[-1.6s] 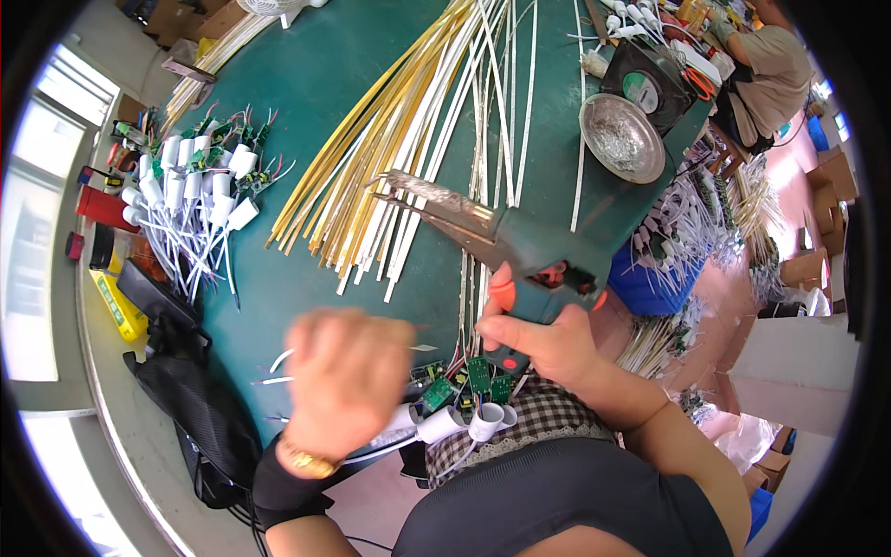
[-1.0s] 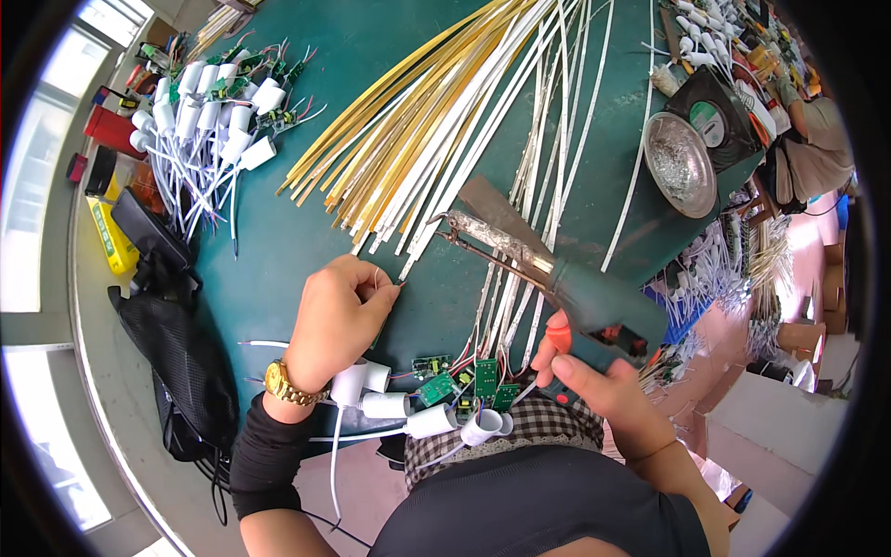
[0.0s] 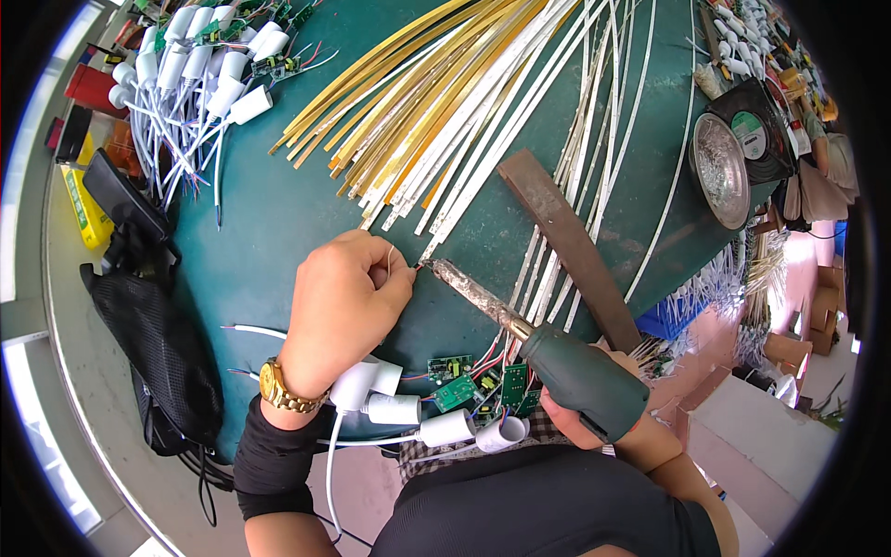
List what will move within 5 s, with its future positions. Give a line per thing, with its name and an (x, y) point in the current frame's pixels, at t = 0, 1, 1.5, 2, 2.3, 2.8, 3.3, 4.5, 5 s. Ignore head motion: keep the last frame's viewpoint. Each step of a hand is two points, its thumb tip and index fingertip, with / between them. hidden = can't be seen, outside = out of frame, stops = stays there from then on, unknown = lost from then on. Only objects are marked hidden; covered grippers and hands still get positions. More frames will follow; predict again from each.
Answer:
green soldering gun with orange trigger: (550, 351) (585, 335) (584, 331) (575, 333) (571, 331) (561, 333) (545, 340) (579, 324) (544, 326)
right hand: (545, 404)/(543, 371) (561, 399)/(555, 371) (560, 397)/(553, 365) (552, 396)/(548, 364) (552, 392)/(550, 364) (547, 392)/(548, 372) (541, 394)/(539, 365) (569, 424)/(543, 354) (535, 399)/(542, 401)

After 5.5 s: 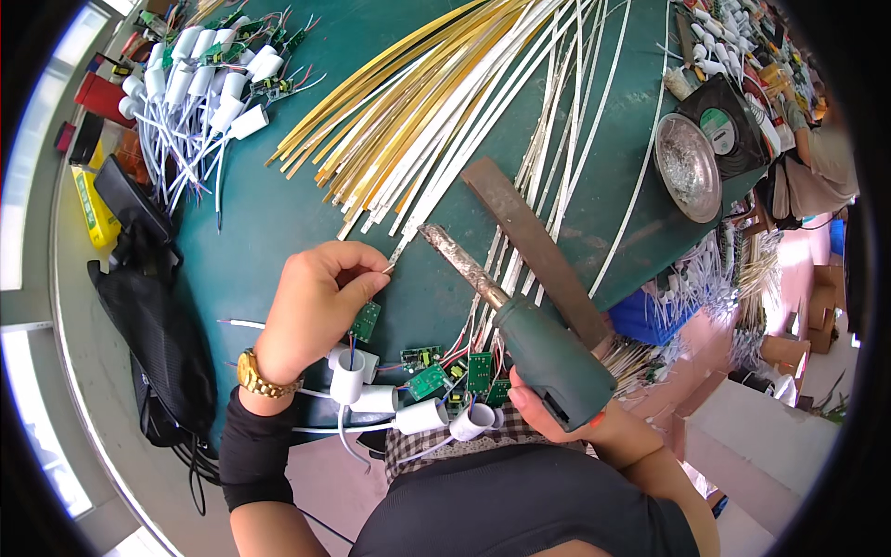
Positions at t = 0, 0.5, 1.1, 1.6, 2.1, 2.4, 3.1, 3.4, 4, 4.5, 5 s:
green soldering gun with orange trigger: (523, 327) (527, 336) (503, 337) (542, 337) (551, 330) (544, 327) (590, 322) (615, 330) (630, 305) (680, 275) (644, 321)
white socket with cable and green circuit board: (348, 376) (350, 375) (351, 374) (352, 373) (357, 373) (358, 373) (350, 364) (352, 374) (356, 361) (358, 366) (363, 364)
long white LED strip: (480, 128) (480, 128) (480, 128) (480, 128) (480, 128) (480, 128) (489, 115) (493, 110) (514, 95) (522, 95) (522, 77)
left hand: (380, 279)/(377, 275) (378, 272)/(373, 272) (376, 270)/(372, 272) (376, 268)/(371, 270) (383, 269)/(378, 271) (384, 268)/(378, 269) (370, 264)/(365, 249) (417, 289)/(420, 262) (398, 261)/(414, 237) (413, 266)/(430, 233) (401, 251)/(420, 222)
right hand: (513, 402)/(504, 381) (512, 401)/(503, 381) (511, 395)/(499, 378) (518, 394)/(507, 356) (515, 395)/(510, 350) (514, 394)/(508, 349) (536, 383)/(543, 336) (553, 388)/(563, 338) (577, 366)/(583, 316) (629, 328)/(644, 290) (573, 345)/(633, 314)

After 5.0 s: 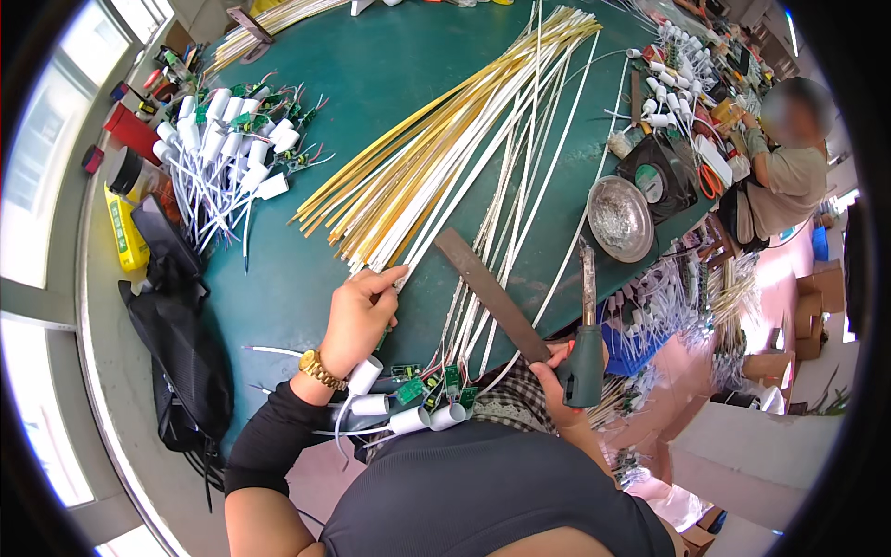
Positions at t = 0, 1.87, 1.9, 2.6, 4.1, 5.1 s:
green soldering gun with orange trigger: (588, 345) (632, 323) (632, 324) (587, 308) (516, 286) (688, 312)
white socket with cable and green circuit board: (363, 376) (382, 392) (383, 391) (382, 389) hidden hidden
white socket with cable and green circuit board: (271, 187) (271, 187) (271, 187) (263, 178) (381, 396) (382, 392)
long white LED strip: (482, 164) (498, 174) (499, 174) hidden hidden hidden
left hand: (392, 295)/(406, 273) (421, 311)/(414, 298) (420, 311)/(414, 296) (286, 192)/(288, 179) (424, 338)/(425, 333) (417, 302)/(407, 303)
right hand: (530, 368)/(577, 340) (590, 346)/(604, 324) (590, 346)/(604, 323) (539, 352)/(549, 318) (458, 348)/(474, 299) (643, 354)/(668, 317)

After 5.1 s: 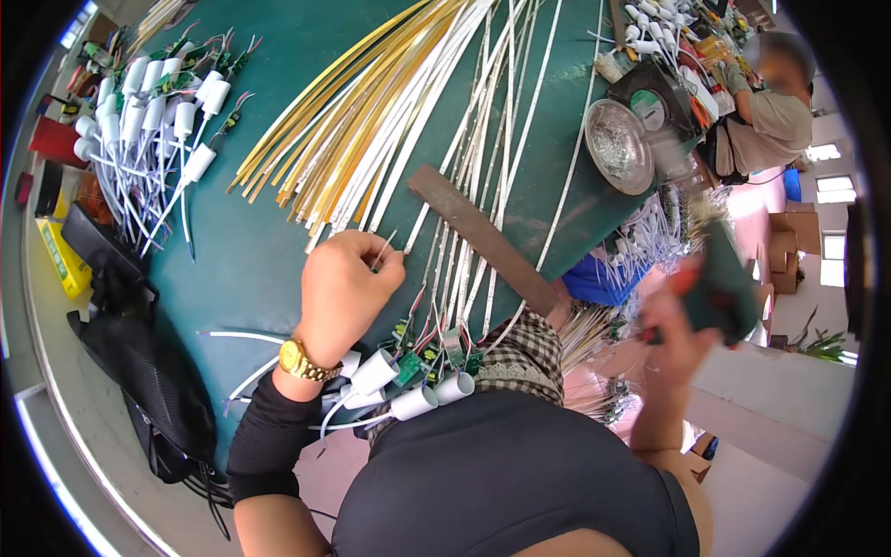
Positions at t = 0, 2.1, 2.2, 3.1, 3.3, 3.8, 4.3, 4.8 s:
green soldering gun with orange trigger: (713, 258) (563, 338) (554, 342) (564, 312) (563, 309) (581, 315) (559, 311) (542, 320)
right hand: (667, 303)/(689, 261) (526, 374)/(526, 353) (523, 374)/(523, 352) (533, 349)/(521, 317) (533, 345)/(524, 328) (543, 359)/(533, 330) (533, 349)/(531, 331) (524, 357)/(528, 352)

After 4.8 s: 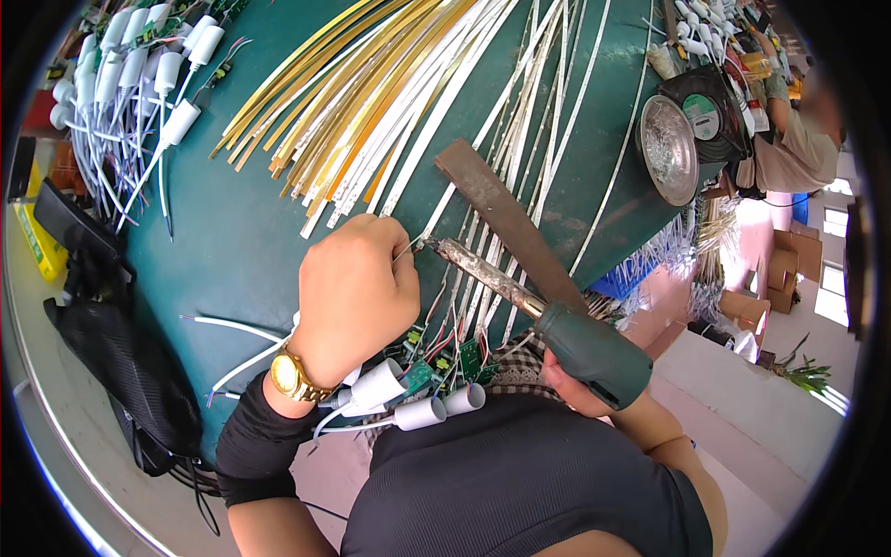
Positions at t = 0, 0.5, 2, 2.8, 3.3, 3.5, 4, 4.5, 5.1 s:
green soldering gun with orange trigger: (564, 330) (569, 333) (624, 314) (587, 335) (562, 334) (549, 333) (554, 336) (582, 330) (589, 329)
right hand: (541, 369)/(545, 364) (550, 372)/(548, 352) (576, 359)/(579, 325) (548, 369)/(548, 350) (538, 364)/(539, 357) (532, 368)/(529, 341) (535, 366)/(536, 348) (545, 364)/(550, 361) (546, 370)/(547, 342)

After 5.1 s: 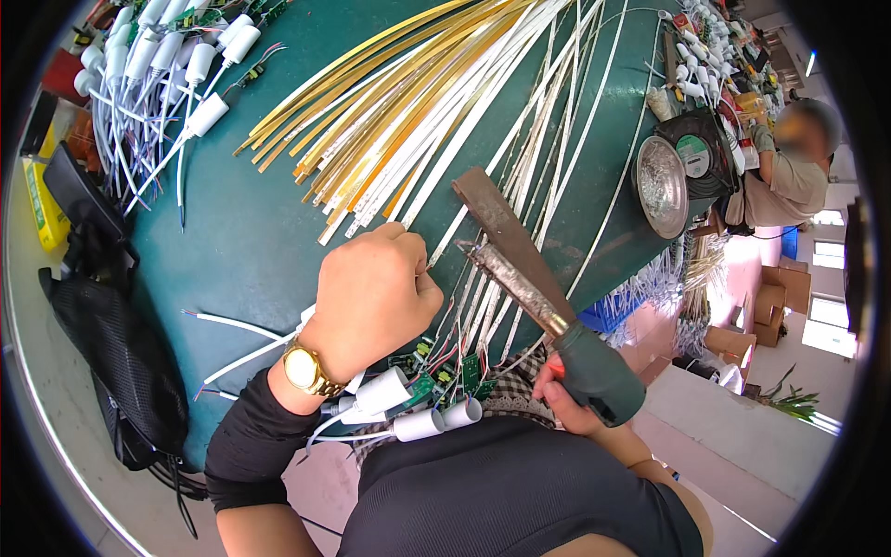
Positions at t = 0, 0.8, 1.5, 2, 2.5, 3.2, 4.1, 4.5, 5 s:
green soldering gun with orange trigger: (582, 351) (575, 352) (612, 328) (611, 337) (610, 349) (618, 339) (608, 339) (608, 336) (588, 333)
white socket with cable and green circuit board: (383, 391) (385, 392) (384, 391) (385, 390) (387, 390) (388, 390) (324, 321) (324, 321) hidden
white socket with cable and green circuit board: (206, 114) (206, 114) (206, 114) (206, 114) (206, 114) (206, 114) (214, 120) (213, 289) (270, 287)
left hand: (414, 275)/(410, 272) (416, 276)/(410, 273) (419, 275)/(408, 277) (415, 275)/(411, 274) (419, 271)/(412, 272) (420, 274)/(419, 269) (284, 71)/(278, 72) (336, 250)/(336, 250) (378, 254)/(375, 250)
right hand: (541, 388)/(542, 363) (534, 383)/(533, 363) (562, 370)/(572, 334) (557, 380)/(569, 342) (559, 389)/(569, 353) (567, 380)/(576, 344) (561, 383)/(572, 348) (563, 378)/(572, 342) (538, 379)/(544, 338)

